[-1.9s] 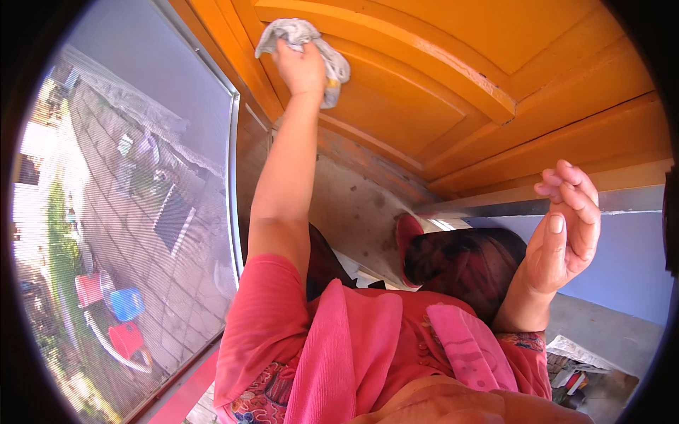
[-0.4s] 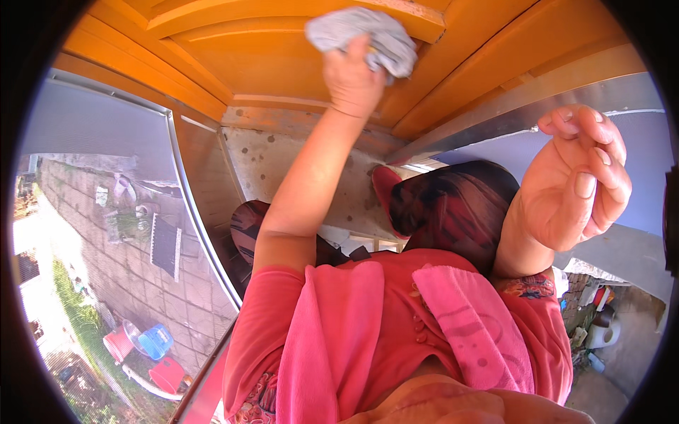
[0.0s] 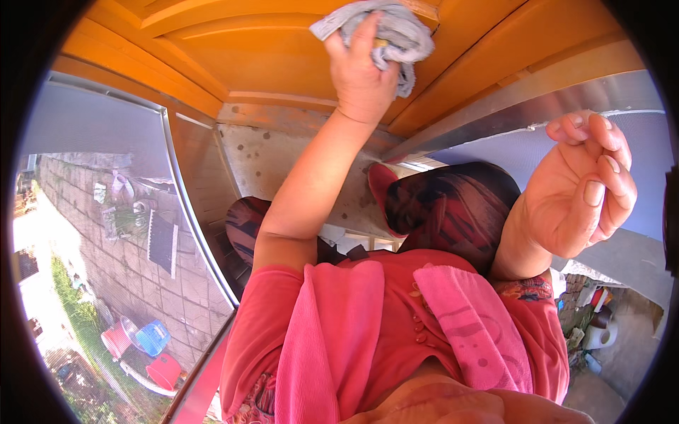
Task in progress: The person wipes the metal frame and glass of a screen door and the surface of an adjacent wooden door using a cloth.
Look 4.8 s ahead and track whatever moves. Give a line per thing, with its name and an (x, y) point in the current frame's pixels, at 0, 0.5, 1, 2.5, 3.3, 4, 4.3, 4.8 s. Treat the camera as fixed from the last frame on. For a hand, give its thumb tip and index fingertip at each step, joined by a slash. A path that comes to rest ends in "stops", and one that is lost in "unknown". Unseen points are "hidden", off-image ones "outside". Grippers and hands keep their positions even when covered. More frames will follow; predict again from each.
light gray cleaning cloth: (382, 37) (392, 107) (398, 94) (203, 53) (215, 69) (320, 100) (264, 81) (288, 77)
left hand: (391, 55)/(387, 18) (391, 124)/(399, 102) (393, 111)/(404, 90) (197, 55)/(177, 49) (210, 66)/(194, 64) (305, 91)/(298, 84) (242, 81)/(237, 78) (277, 76)/(277, 67)
right hand: (597, 188)/(612, 161) (600, 199)/(617, 171) (604, 197)/(616, 160) (583, 169)/(581, 133) (576, 161)/(570, 119) (570, 164)/(565, 119) (575, 165)/(574, 126) (578, 173)/(580, 141)

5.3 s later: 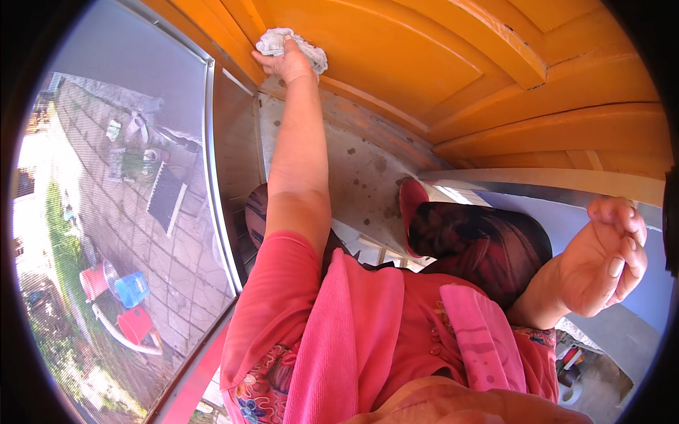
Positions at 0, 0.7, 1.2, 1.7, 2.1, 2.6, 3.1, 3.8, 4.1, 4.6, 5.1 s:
light gray cleaning cloth: (293, 49) (296, 68) (317, 85) (299, 77) (395, 118) (363, 105) (424, 138) (418, 135) (456, 127) (405, 128) (447, 106)
left hand: (287, 38)/(270, 46) (282, 62)/(278, 69) (304, 71)/(298, 71) (289, 66)/(282, 66) (388, 105)/(384, 96) (357, 97)/(352, 94) (418, 122)/(423, 121) (418, 119)/(423, 121) (456, 108)/(454, 108) (403, 114)/(400, 107) (446, 91)/(444, 80)
right hand: (617, 271)/(631, 245) (612, 251)/(622, 220) (607, 245)/(618, 208) (608, 255)/(623, 219) (613, 267)/(630, 228) (609, 281)/(633, 248) (609, 286)/(633, 259) (615, 280)/(635, 256) (614, 282)/(635, 259) (614, 281)/(635, 251) (615, 280)/(634, 252)

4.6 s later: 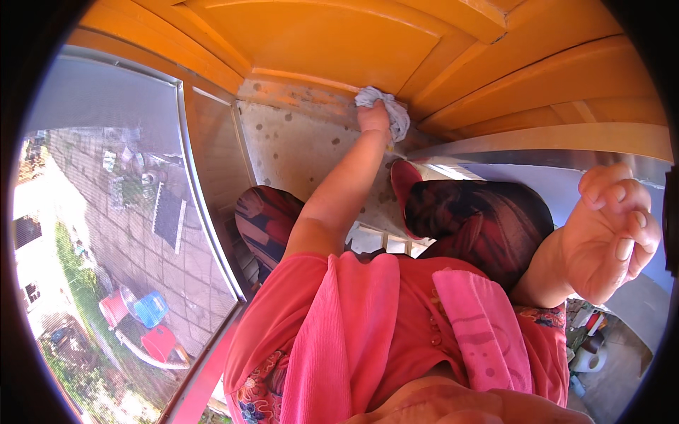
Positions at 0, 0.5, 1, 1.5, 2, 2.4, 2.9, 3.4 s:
light gray cleaning cloth: (385, 109) (417, 79) (387, 80) (355, 94) (363, 58) (326, 74) (331, 101) (363, 69)
left hand: (380, 96)/(376, 90) (413, 64)/(409, 53) (381, 64)/(378, 57) (350, 81)/(344, 74) (360, 45)/(355, 34) (317, 59)/(308, 49) (321, 79)/(312, 70) (359, 51)/(354, 42)
right hand: (621, 256)/(644, 219) (623, 254)/(642, 220) (620, 255)/(640, 221) (616, 251)/(631, 212) (611, 241)/(620, 211) (587, 236)/(592, 198) (564, 202)/(567, 186) (530, 179)/(532, 167)

